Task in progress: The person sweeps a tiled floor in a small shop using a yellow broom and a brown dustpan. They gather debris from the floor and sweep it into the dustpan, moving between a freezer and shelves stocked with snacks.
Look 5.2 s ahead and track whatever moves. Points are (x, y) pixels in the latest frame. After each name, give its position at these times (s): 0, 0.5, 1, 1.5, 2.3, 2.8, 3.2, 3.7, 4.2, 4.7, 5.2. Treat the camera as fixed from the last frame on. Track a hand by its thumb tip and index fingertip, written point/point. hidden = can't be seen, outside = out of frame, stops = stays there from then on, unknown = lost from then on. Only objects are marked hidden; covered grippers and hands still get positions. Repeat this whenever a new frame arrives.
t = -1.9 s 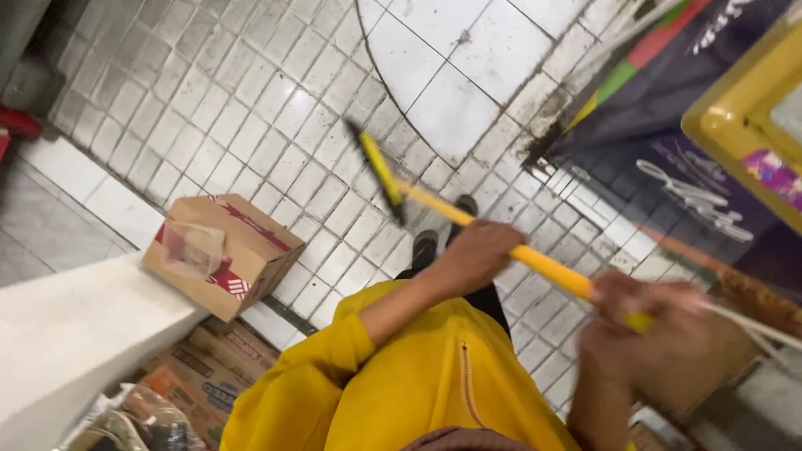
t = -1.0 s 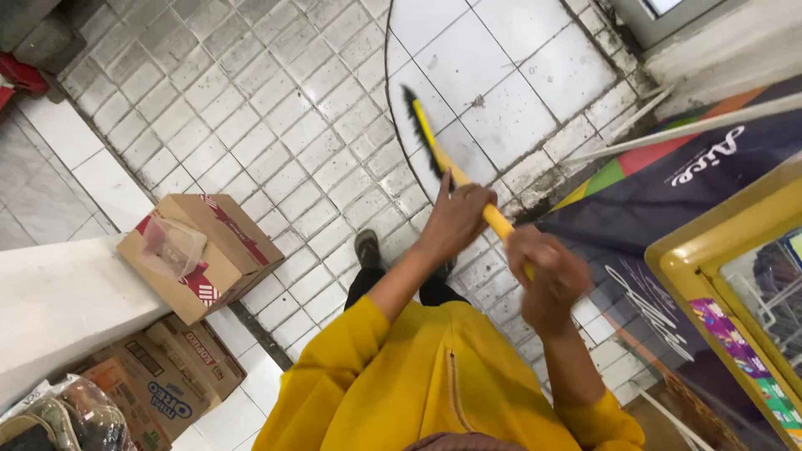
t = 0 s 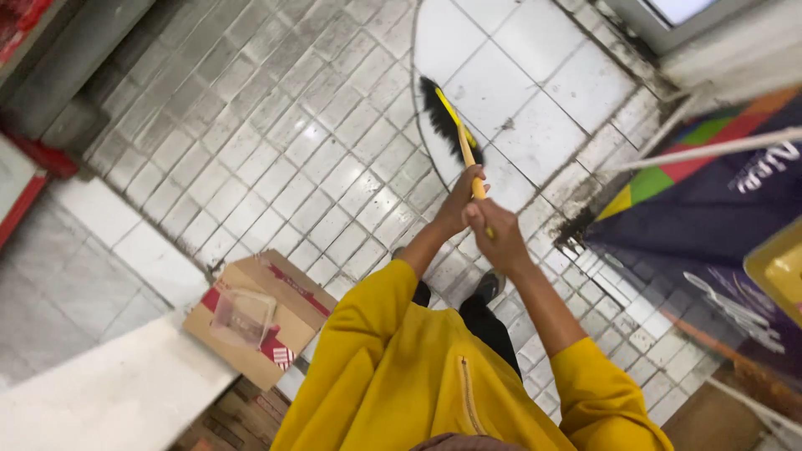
yellow broom with black bristles: (467, 153) (611, 361) outside outside outside outside outside outside outside outside outside
left hand: (488, 194)/(484, 176) outside outside outside outside outside outside outside outside outside outside
right hand: (466, 208)/(466, 216) outside outside outside outside outside outside outside outside outside outside

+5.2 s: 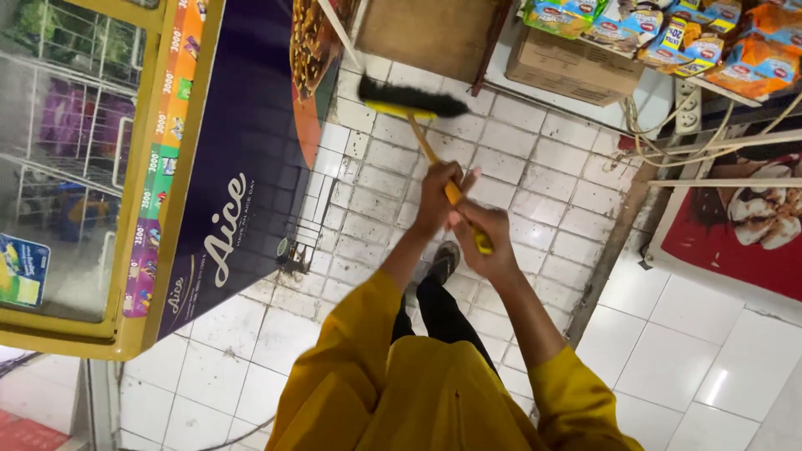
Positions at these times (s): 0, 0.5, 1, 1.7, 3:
yellow broom with black bristles: (426, 145) (418, 114) (392, 170) (331, 147) (276, 32)
left hand: (476, 176)/(455, 188) (465, 157)/(453, 155) (445, 205)/(436, 195) (378, 189)/(382, 169) (368, 49)/(358, 31)
right hand: (452, 214)/(457, 239) (436, 188)/(430, 195) (451, 265)/(439, 273) (326, 207)/(331, 226) outside

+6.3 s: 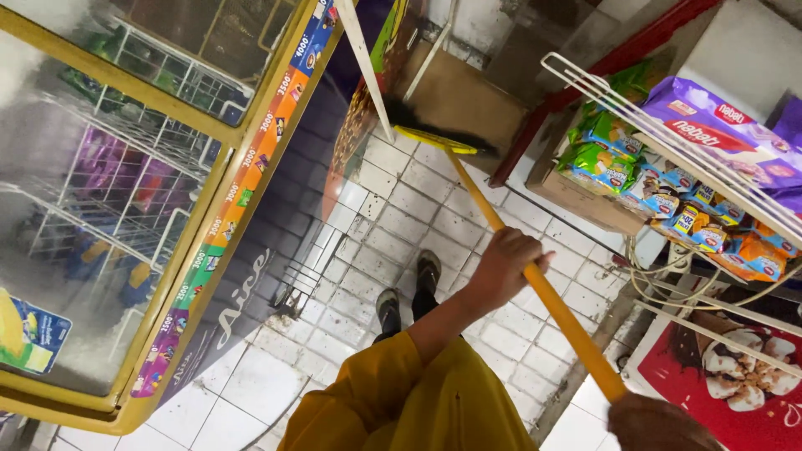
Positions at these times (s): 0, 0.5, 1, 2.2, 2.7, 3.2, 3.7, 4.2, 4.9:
yellow broom with black bristles: (479, 198) (472, 216) (490, 203) (488, 235) (473, 237) (490, 231) (481, 287) (427, 254) (460, 288)
left hand: (552, 260)/(534, 267) (545, 257)/(532, 270) (579, 269)/(563, 279) (554, 302)/(562, 297) (526, 294)/(530, 293) (536, 296)/(536, 291) (560, 363)/(533, 353) (448, 276)/(437, 283) (483, 309)/(467, 313)

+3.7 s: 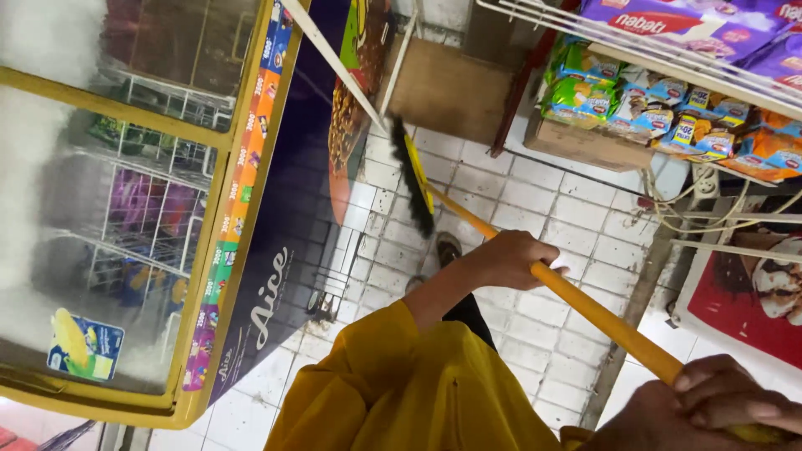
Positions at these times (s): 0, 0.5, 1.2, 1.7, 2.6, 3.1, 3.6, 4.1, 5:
yellow broom with black bristles: (466, 215) (411, 196) (444, 218) (434, 297) (500, 274) (544, 278) (588, 352) (705, 370) outside
left hand: (558, 271)/(530, 269) (444, 223)/(435, 231) (482, 246)/(468, 252) (474, 293)/(464, 305) (533, 279)/(520, 283) (567, 299)/(553, 294) (596, 387)/(588, 377) (686, 401)/(678, 393) outside
right hand: (759, 436)/(741, 402) (433, 291)/(419, 294) (466, 358)/(448, 357) (547, 402)/(517, 413) (585, 405)/(558, 398) (636, 372)/(607, 376) outside outside outside

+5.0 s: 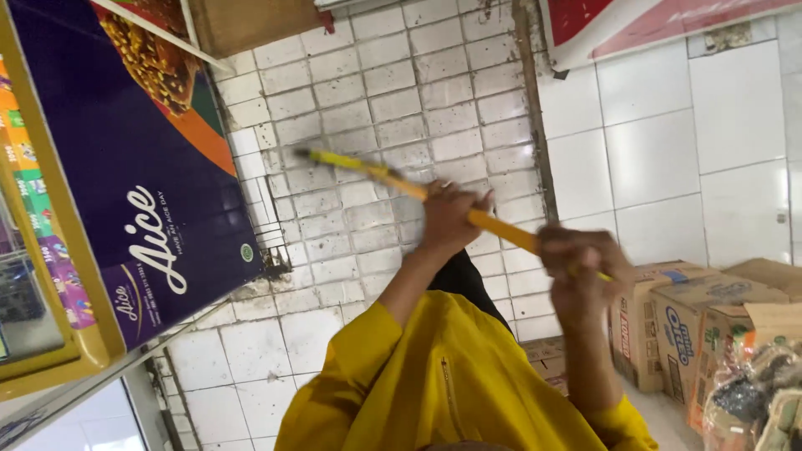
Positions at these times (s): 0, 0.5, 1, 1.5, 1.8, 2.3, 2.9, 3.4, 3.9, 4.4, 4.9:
yellow broom with black bristles: (409, 188) (495, 171) (350, 260) (250, 245) (268, 301) (329, 340) (610, 303) (448, 360) (452, 411) (535, 388) (409, 402)
left hand: (492, 198)/(473, 215) (531, 221)/(510, 207) (414, 264)/(403, 262) (317, 232)/(316, 245) (302, 299)/(304, 288) (401, 297)/(390, 309) (639, 331)/(632, 325) (499, 348)/(495, 340) (566, 433)/(537, 431) (573, 417)/(575, 401) (464, 394)/(463, 387)
right hand: (581, 245)/(551, 246) (529, 242)/(504, 231) (425, 249)/(402, 258) (291, 300)/(276, 297) (272, 374)/(251, 379) (394, 362)/(379, 356) (685, 387)/(659, 362) (540, 405)/(522, 411) outside outside outside

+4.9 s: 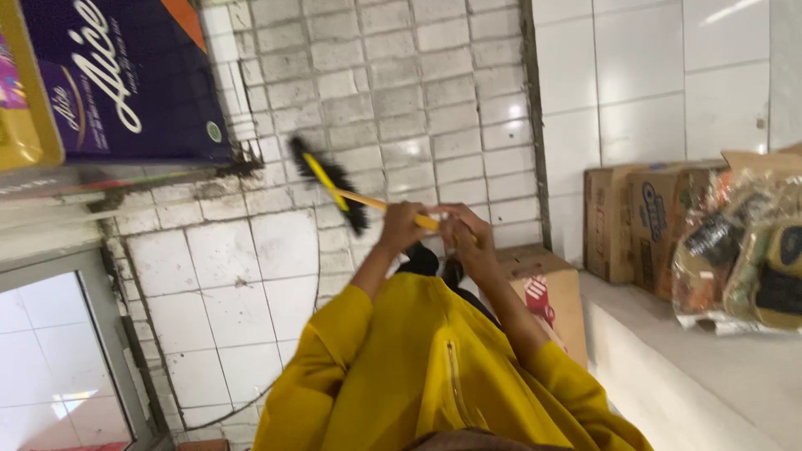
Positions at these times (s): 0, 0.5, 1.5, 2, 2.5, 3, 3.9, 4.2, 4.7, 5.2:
yellow broom with black bristles: (370, 202) (529, 269) (337, 290) (309, 289) (235, 298) (234, 247) (205, 243) (174, 264) (109, 316) (117, 333)
left hand: (431, 227)/(429, 220) (641, 320)/(604, 315) (401, 271)/(398, 264) (401, 273)/(395, 269) (329, 274)/(321, 267) (328, 222)/(327, 217) (287, 212)/(275, 202) (256, 229)/(243, 217) (198, 258)/(183, 251) (206, 292)/(195, 281)
right hand: (460, 222)/(440, 217) outside/(797, 391) (418, 291)/(401, 286) (399, 298)/(381, 281) (279, 287)/(262, 288) (273, 217)/(254, 208) (213, 204)/(204, 209) (164, 235)/(155, 242) (102, 268)/(93, 267) (95, 338)/(93, 343)

